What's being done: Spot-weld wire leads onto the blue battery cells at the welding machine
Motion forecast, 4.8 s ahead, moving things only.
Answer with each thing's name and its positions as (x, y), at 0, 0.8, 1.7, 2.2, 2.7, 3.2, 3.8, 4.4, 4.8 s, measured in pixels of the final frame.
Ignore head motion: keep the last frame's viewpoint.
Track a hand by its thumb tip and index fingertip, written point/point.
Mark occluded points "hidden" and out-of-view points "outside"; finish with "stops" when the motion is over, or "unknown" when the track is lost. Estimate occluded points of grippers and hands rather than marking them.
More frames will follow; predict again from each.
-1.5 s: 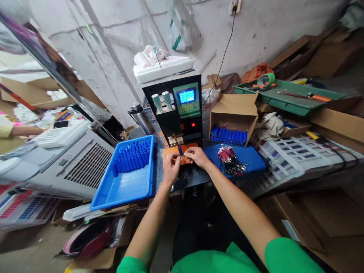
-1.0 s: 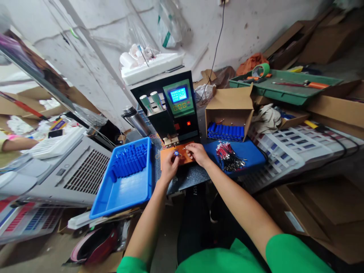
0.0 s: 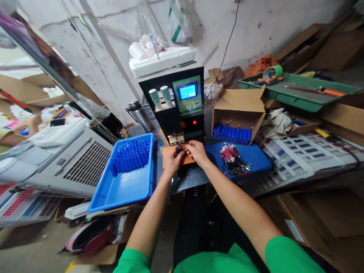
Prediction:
blue battery cell: (179, 149) (179, 150) (179, 149) (184, 152) (221, 124) hidden hidden hidden hidden
left hand: (184, 151)/(185, 150) (183, 152)/(184, 150) (184, 151)/(183, 147) (188, 154)/(186, 149) (218, 128)/(221, 121) (218, 129)/(223, 122) (220, 134)/(226, 121) (187, 155)/(188, 153) (187, 155)/(188, 153)
right hand: (184, 144)/(187, 148) (182, 145)/(183, 148) (181, 145)/(183, 148) (203, 177)/(205, 180) (221, 217)/(222, 220) (220, 218)/(218, 219) (219, 217)/(216, 218) (230, 141)/(231, 144) (222, 139)/(224, 141)

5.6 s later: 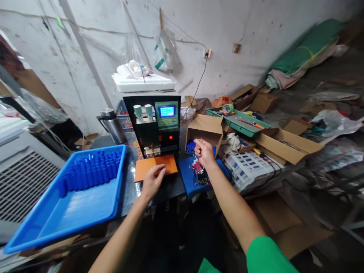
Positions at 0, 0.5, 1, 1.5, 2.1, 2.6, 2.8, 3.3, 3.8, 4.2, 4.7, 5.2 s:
blue battery cell: (63, 188) (63, 188) (63, 188) (55, 199) (49, 209) (63, 207) (65, 209) (81, 200) (98, 191) (151, 166) (155, 163) (154, 163)
red wire lead: (193, 142) (167, 164) (157, 175) (161, 173) (160, 172) (163, 171) (164, 171) (163, 171) (162, 169) (166, 164) (161, 160) (159, 160)
black wire lead: hidden (167, 171) (150, 183) hidden hidden hidden hidden hidden (107, 190) hidden hidden hidden
left hand: (164, 169)/(165, 167) (166, 178)/(167, 175) (152, 181)/(153, 186) (64, 204)/(59, 191) (59, 206)/(57, 206) (68, 212)/(60, 214) (69, 211)/(59, 216) (53, 239)/(52, 235) (109, 196)/(101, 197) (155, 166)/(153, 165) (160, 165)/(160, 162) (159, 165)/(158, 161)
right hand: (195, 139)/(196, 142) (168, 160)/(171, 164) (152, 180)/(154, 182) (156, 177)/(158, 179) (158, 174)/(158, 177) (159, 174)/(159, 177) (160, 174)/(160, 177) (160, 175)/(160, 177) (159, 172)/(159, 175) (164, 161)/(164, 165) (162, 158)/(162, 161) (157, 159)/(157, 161)

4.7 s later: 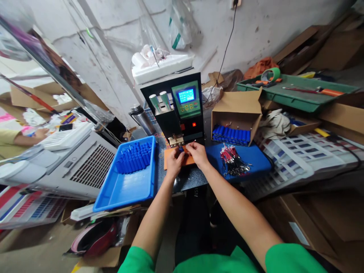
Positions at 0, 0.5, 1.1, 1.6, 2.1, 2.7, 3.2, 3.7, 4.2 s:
blue battery cell: (179, 151) (178, 151) (177, 150) (178, 150) (178, 152) (182, 151) (182, 150) (185, 156) (179, 151)
black wire lead: hidden hidden hidden hidden hidden (175, 162) (178, 156) (188, 151) (188, 150)
left hand: (185, 152)/(184, 149) (184, 152)/(183, 147) (183, 152)/(183, 147) (184, 152)/(182, 146) (184, 152)/(184, 148) (183, 163)/(184, 164) (182, 157)/(182, 157) (186, 159)/(186, 149) (182, 153)/(182, 153)
right hand: (186, 144)/(186, 147) (182, 145)/(182, 148) (181, 145)/(181, 148) (182, 146)/(182, 148) (183, 148)/(187, 153) (184, 147)/(188, 152) (182, 154)/(184, 155) (188, 146)/(191, 151) (188, 146)/(191, 150)

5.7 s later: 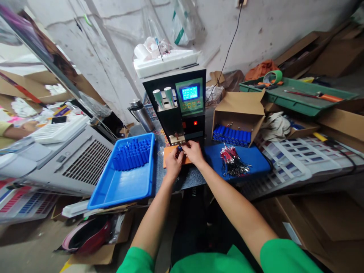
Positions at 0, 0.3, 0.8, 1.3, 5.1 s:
left hand: (183, 151)/(183, 150) (183, 151)/(184, 150) (183, 151)/(184, 149) (184, 150)/(183, 151) (141, 166)/(129, 164)
right hand: (182, 145)/(184, 148) (182, 144)/(184, 149) (181, 144)/(184, 148) (188, 156)/(188, 158) unknown

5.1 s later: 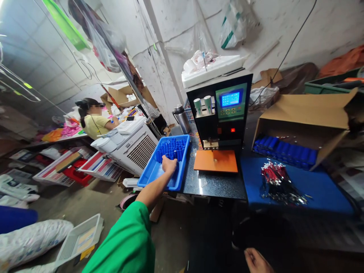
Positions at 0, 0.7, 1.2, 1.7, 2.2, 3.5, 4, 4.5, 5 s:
bunch of blue battery cells: (169, 155) (167, 155) (181, 152) (198, 152) (199, 151) (197, 152) (199, 152) (197, 151) (194, 149)
left hand: (176, 159)/(167, 155) (173, 157)/(168, 154) (189, 151)/(184, 151) (201, 153)/(197, 148) (203, 153)/(199, 149) (204, 152)/(200, 149) (206, 150)/(202, 147) (205, 149)/(200, 145) (202, 148)/(197, 146)

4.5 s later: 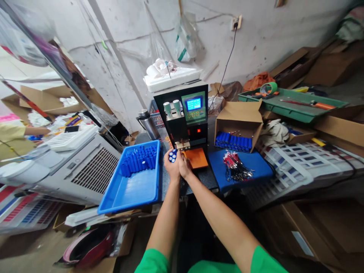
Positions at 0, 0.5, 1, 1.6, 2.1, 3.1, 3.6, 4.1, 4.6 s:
bunch of blue battery cells: (172, 156) (169, 155) (172, 154) (174, 152) (172, 154) (173, 155) (172, 152) stops
left hand: (179, 153)/(174, 150) (176, 153)/(171, 151) (179, 151)/(176, 151) (172, 151)/(174, 152) (170, 151)/(174, 149) (164, 151)/(175, 150) (164, 146)/(174, 149) (166, 142)/(173, 145) (164, 145)/(173, 146)
right hand: (178, 151)/(174, 156) (173, 154)/(171, 152) (176, 152)/(173, 154) (174, 152)/(171, 150) (175, 153)/(172, 153) (177, 150)/(172, 152) (173, 148)/(169, 149) (173, 143)/(167, 145) (175, 145)/(170, 146)

